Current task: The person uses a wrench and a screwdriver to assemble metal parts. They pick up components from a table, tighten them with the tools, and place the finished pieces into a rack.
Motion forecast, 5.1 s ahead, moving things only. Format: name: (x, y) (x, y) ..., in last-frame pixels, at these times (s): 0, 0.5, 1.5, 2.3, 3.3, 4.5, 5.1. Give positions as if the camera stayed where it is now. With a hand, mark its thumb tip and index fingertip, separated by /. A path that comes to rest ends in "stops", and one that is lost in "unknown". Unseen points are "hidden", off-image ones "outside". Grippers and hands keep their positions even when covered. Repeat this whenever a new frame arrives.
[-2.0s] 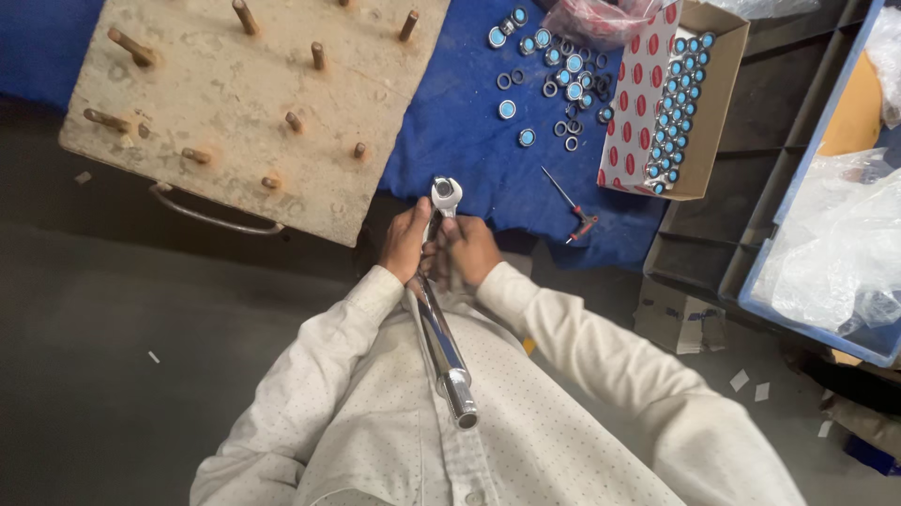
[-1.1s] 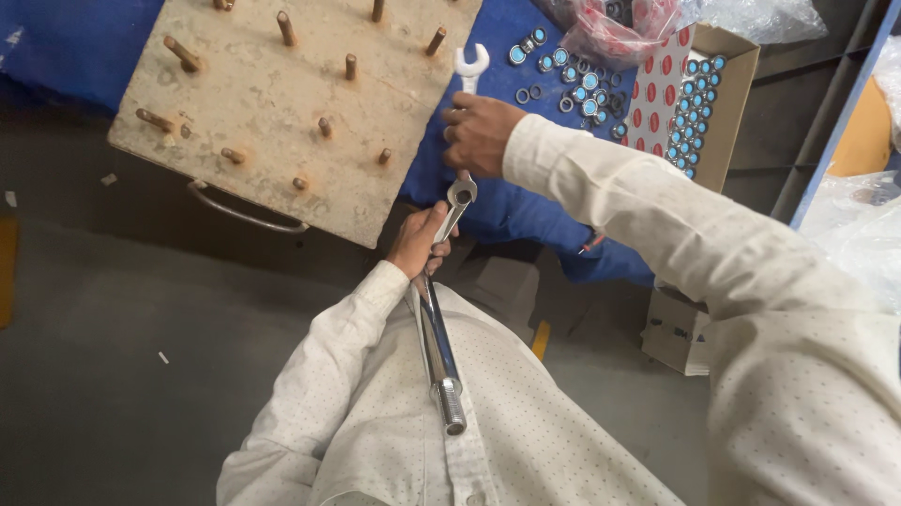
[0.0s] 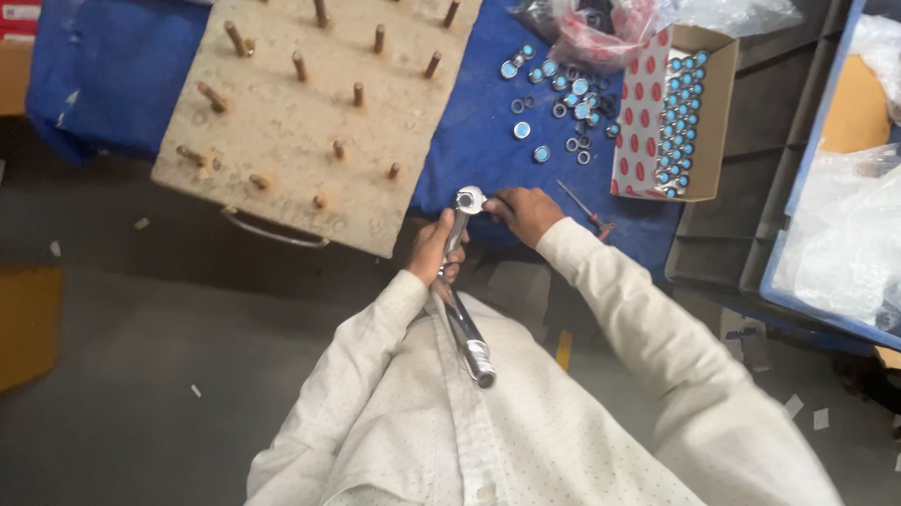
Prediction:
chrome L-shaped faucet: (459, 318) (360, 251) (470, 316) (469, 323) (407, 381) (450, 382) (351, 379)
silver open-ended wrench: (518, 214) (538, 263) (505, 231) (540, 226) (560, 280) (530, 288) (555, 271)
left hand: (445, 209)/(463, 240) (444, 204)/(470, 230) (450, 209)/(469, 239) (449, 208)/(465, 239) (481, 262)/(478, 303) (469, 259)/(475, 297) (482, 259)/(511, 310)
right hand: (488, 201)/(491, 205) (537, 262)/(533, 232) (501, 233)/(512, 245) (543, 237)/(534, 251) (526, 265)/(520, 283) (498, 263)/(502, 287) (562, 246)/(532, 241)

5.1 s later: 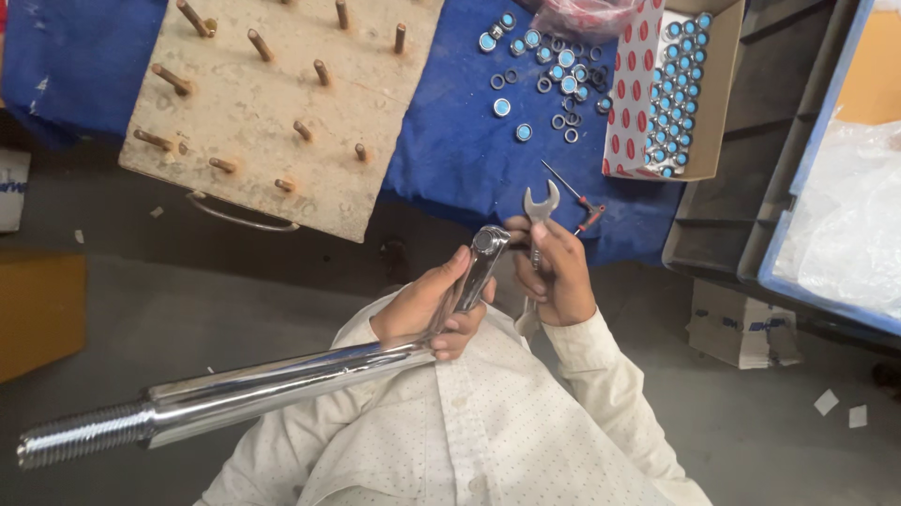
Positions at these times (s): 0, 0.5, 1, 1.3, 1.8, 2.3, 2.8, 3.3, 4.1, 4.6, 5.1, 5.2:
chrome L-shaped faucet: (317, 374) (307, 356) (315, 345) (320, 343) (378, 381) (391, 395) (409, 414) (405, 382) (446, 319) (443, 315) (439, 320) (431, 314)
silver open-ended wrench: (538, 256) (514, 260) (521, 276) (549, 235) (550, 263) (559, 254) (550, 241) (586, 211) (491, 237) (536, 220) (492, 234) (495, 230)
left hand: (455, 246)/(487, 299) (464, 262)/(489, 311) (475, 284)/(489, 328) (446, 246)/(472, 290) (459, 249)/(474, 295) (470, 266)/(474, 310) (491, 291)/(478, 333) (452, 241)/(470, 283) (449, 215)/(457, 239) (447, 208)/(455, 232) (447, 211)/(456, 231) (441, 207)/(451, 228)
right hand: (543, 230)/(513, 225) (517, 234)/(486, 235) (540, 252)/(489, 254) (525, 221)/(520, 208) (509, 253)/(516, 272) (513, 266)/(540, 279) (530, 287)/(543, 273) (597, 209)/(575, 236) (492, 235)/(500, 243) (535, 234)/(530, 246) (494, 228)/(503, 250) (503, 229)/(507, 252)

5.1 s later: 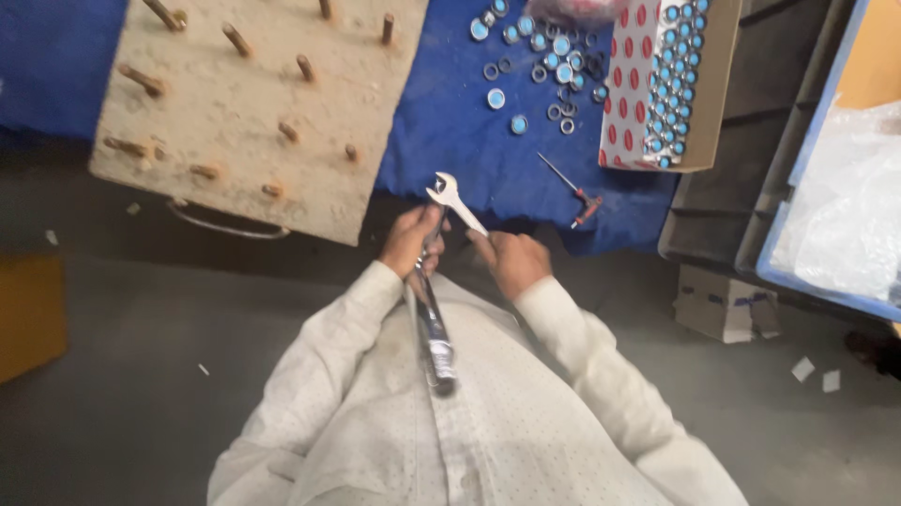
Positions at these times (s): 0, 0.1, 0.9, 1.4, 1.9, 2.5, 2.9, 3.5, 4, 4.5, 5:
chrome L-shaped faucet: (428, 318) (419, 312) (418, 321) (421, 329) (420, 297) (401, 267) (405, 282) (437, 282) (442, 274) (457, 318) (455, 321)
silver open-ended wrench: (481, 231) (484, 226) (504, 169) (503, 187) (487, 165) (476, 169) (478, 171) (480, 179) (483, 176) (494, 193) (499, 197)
left hand: (434, 205)/(444, 226) (427, 201)/(438, 223) (434, 201)/(439, 229) (433, 201)/(436, 230) (418, 185)/(429, 205) (405, 181)/(417, 210) (417, 190)/(409, 227) (417, 182)/(419, 220) (420, 180)/(425, 213) (436, 197)/(437, 234) (439, 193)/(445, 227)
right hand: (483, 224)/(492, 245) (492, 225)/(496, 248) (462, 180)/(470, 179) (478, 193)/(474, 187) (452, 170)/(454, 167) (447, 179)/(443, 165) (452, 183)/(443, 163) (452, 185)/(451, 172) (453, 179)/(453, 167) (465, 198)/(463, 179) (466, 200)/(473, 187)

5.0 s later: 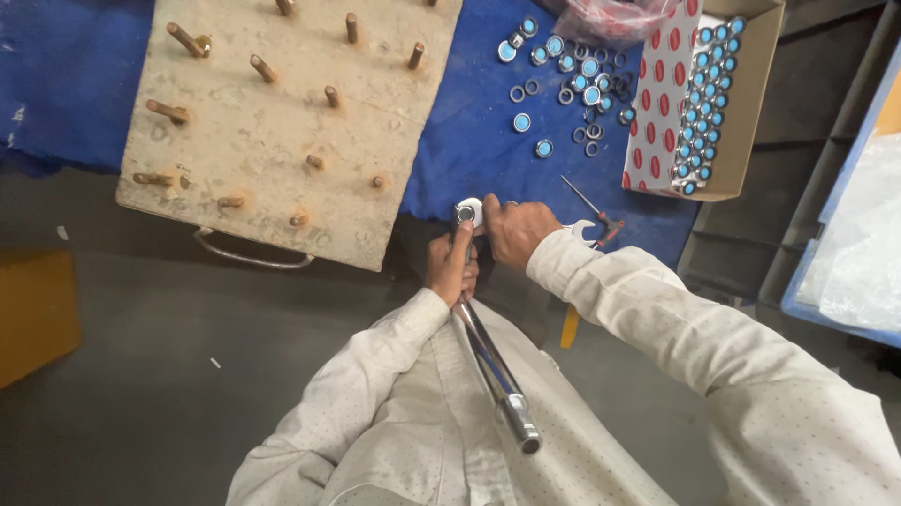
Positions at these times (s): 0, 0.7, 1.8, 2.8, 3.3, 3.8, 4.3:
chrome L-shaped faucet: (484, 351) (501, 351) (473, 340) (471, 346) (471, 347) (491, 369) (487, 353)
silver open-ended wrench: (525, 224) (520, 236) (514, 234) (507, 242) (516, 239) (510, 261) (508, 264)
left hand: (466, 222)/(471, 254) (459, 226)/(485, 243) (458, 228)/(475, 246) (458, 226)/(474, 242) (477, 233)/(471, 255) (477, 239)/(474, 266) (471, 233)/(480, 262)
right hand: (491, 226)/(499, 213) (486, 233)/(496, 222) (515, 242)/(524, 250) (499, 251)/(516, 257) (523, 255)/(531, 240) (526, 281)/(524, 258) (521, 293)/(520, 260)

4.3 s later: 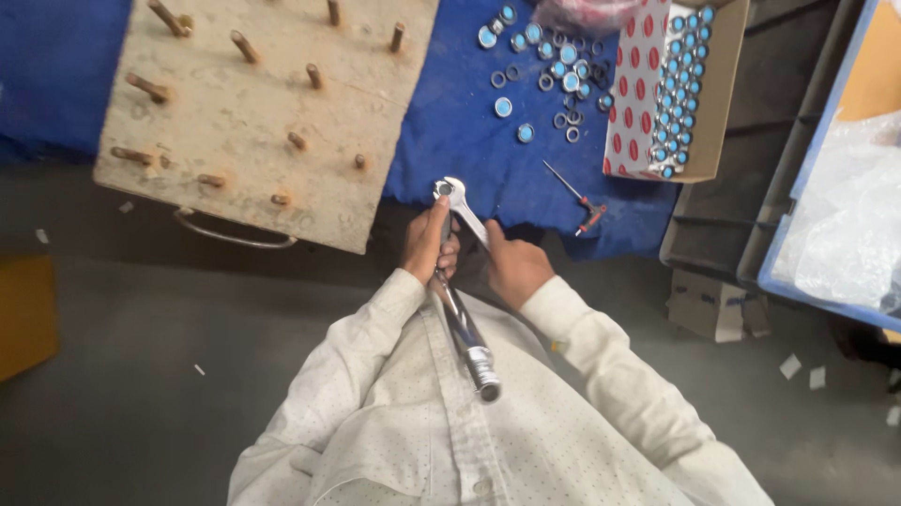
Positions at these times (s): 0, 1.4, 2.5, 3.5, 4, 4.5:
chrome L-shaped faucet: (459, 318) (301, 402) outside outside hidden hidden
silver open-ended wrench: (481, 233) (495, 142) stops
left hand: (441, 197)/(452, 228) (287, 413)/(275, 332) outside outside outside (429, 214)/(432, 207)
right hand: (494, 260)/(493, 228) (424, 243)/(472, 179) outside outside (815, 189)/(826, 174) (815, 111)/(835, 97)

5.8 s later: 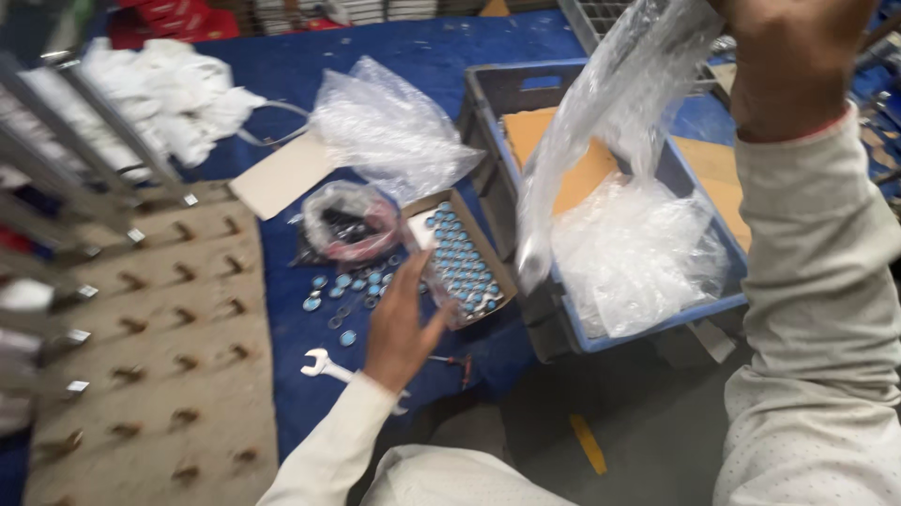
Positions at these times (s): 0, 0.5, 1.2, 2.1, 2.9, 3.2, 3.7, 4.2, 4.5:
chrome L-shaped faucet: (591, 105) (418, 242) (375, 278) (358, 357) (484, 292) (612, 288) (837, 448) (459, 340) (412, 458)
clear bubble wrap bag: (612, 98) (397, 261) (383, 295) (317, 385) (359, 305) (465, 281) (585, 129) (579, 149) (579, 149)
left hand: (455, 307)/(425, 257) (313, 330)/(350, 295) (330, 375)/(314, 353) (320, 428)/(298, 406) (197, 346)/(226, 355) (320, 275)/(331, 284) (512, 91)/(505, 95) (430, 291)/(439, 256) (308, 389)/(328, 384)
right hand: outside (432, 214)/(419, 155) (403, 272)/(404, 225) (383, 388)/(353, 391) (478, 346)/(493, 306) (567, 352)/(580, 337) (711, 433)/(722, 440) (479, 419)/(475, 418) (415, 468)/(398, 432)

